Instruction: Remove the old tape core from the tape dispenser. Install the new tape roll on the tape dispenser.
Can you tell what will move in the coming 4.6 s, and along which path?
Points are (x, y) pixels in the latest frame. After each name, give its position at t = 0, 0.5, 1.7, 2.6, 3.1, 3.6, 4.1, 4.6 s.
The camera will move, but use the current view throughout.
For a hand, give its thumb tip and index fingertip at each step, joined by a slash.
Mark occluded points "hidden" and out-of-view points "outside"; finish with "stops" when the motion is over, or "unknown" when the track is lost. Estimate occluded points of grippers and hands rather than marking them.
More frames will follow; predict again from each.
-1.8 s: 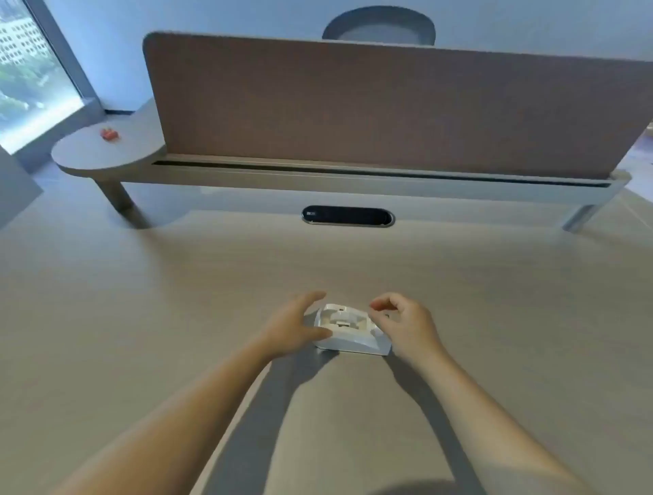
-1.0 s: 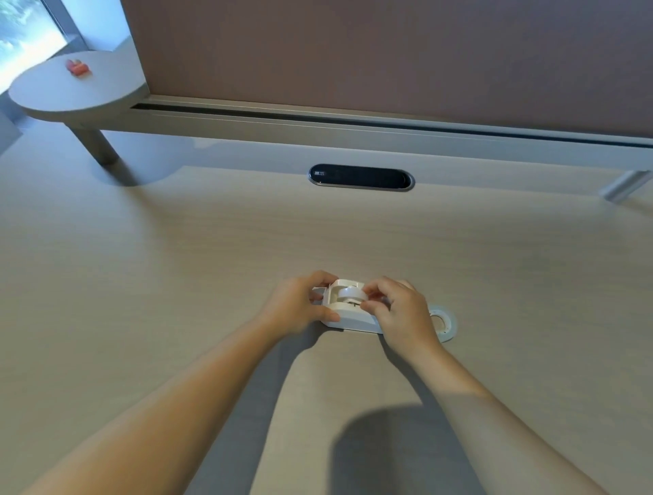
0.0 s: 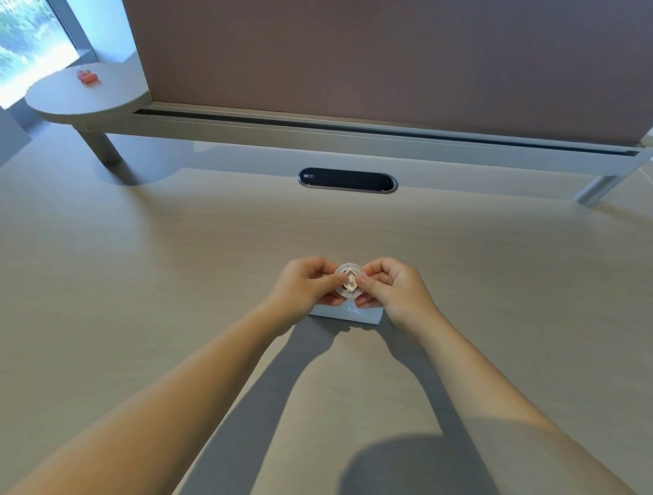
empty white tape core ring: (350, 281) (355, 319) (375, 358) stops
white square dispenser spindle: (350, 281) (355, 319) (370, 340) (363, 355) (355, 343) (358, 341) stops
clear tape roll: hidden hidden (409, 310) (364, 351) (357, 343) (360, 340) stops
left hand: (350, 275)/(349, 280) (347, 291)/(367, 301) (370, 323)/(377, 332) (355, 329)/(370, 344) (350, 329)/(362, 331) (354, 324)/(368, 329) (365, 336)/(376, 318) (355, 325)/(365, 332)
right hand: (351, 274)/(357, 278) (358, 304)/(357, 311) (393, 314)/(417, 288) (344, 349)/(365, 314) (357, 328)/(360, 329) (357, 330)/(364, 335) (360, 328)/(364, 327) (363, 329)/(363, 332)

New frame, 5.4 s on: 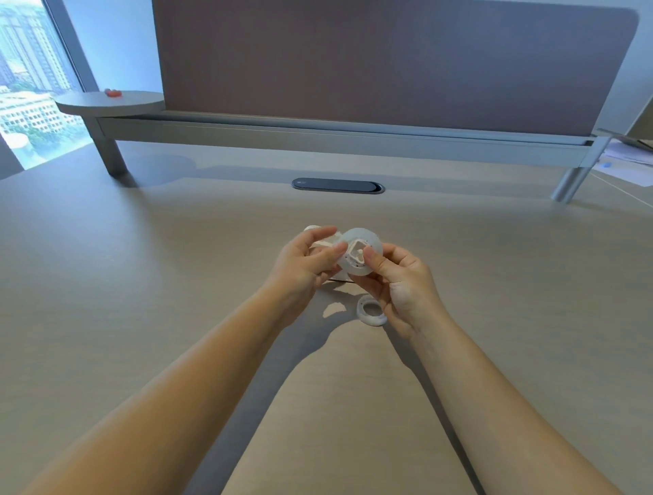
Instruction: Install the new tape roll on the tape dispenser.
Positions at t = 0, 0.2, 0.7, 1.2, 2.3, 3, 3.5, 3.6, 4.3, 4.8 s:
white square dispenser spindle: (357, 253) (355, 251) (333, 231) (327, 226) (327, 242) hidden hidden hidden hidden hidden
clear tape roll: (359, 251) (356, 248) (335, 228) (329, 223) (328, 238) stops
left hand: (345, 242)/(346, 231) (344, 254)/(351, 252) (324, 215)/(333, 209) (320, 213)/(326, 206) (317, 226)/(325, 223) (323, 222)/(325, 225) (334, 250)/(324, 225) stops
right hand: (360, 247)/(359, 246) (357, 245)/(360, 240) (333, 231)/(334, 219) (328, 225)/(332, 216) (339, 232)/(330, 228) (333, 218)/(331, 225) (331, 219)/(357, 228) (360, 209)/(387, 215) (340, 227)/(345, 244) (345, 221)/(362, 232)

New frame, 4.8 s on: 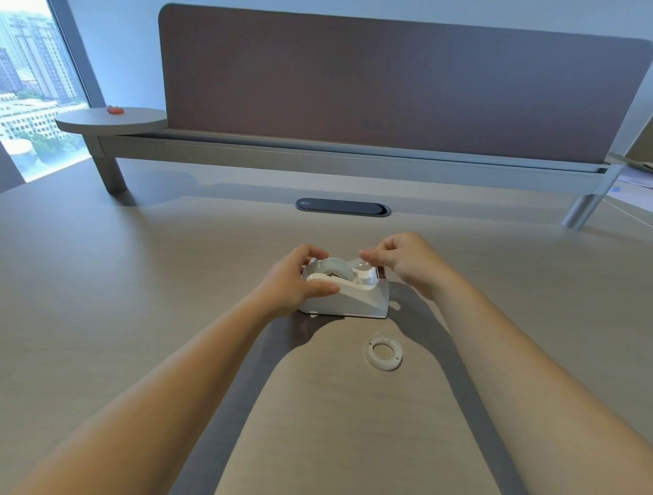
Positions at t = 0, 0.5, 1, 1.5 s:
right hand: (353, 252)/(371, 265) (405, 268)/(413, 271) (399, 275)/(381, 274) (407, 286)/(386, 278)

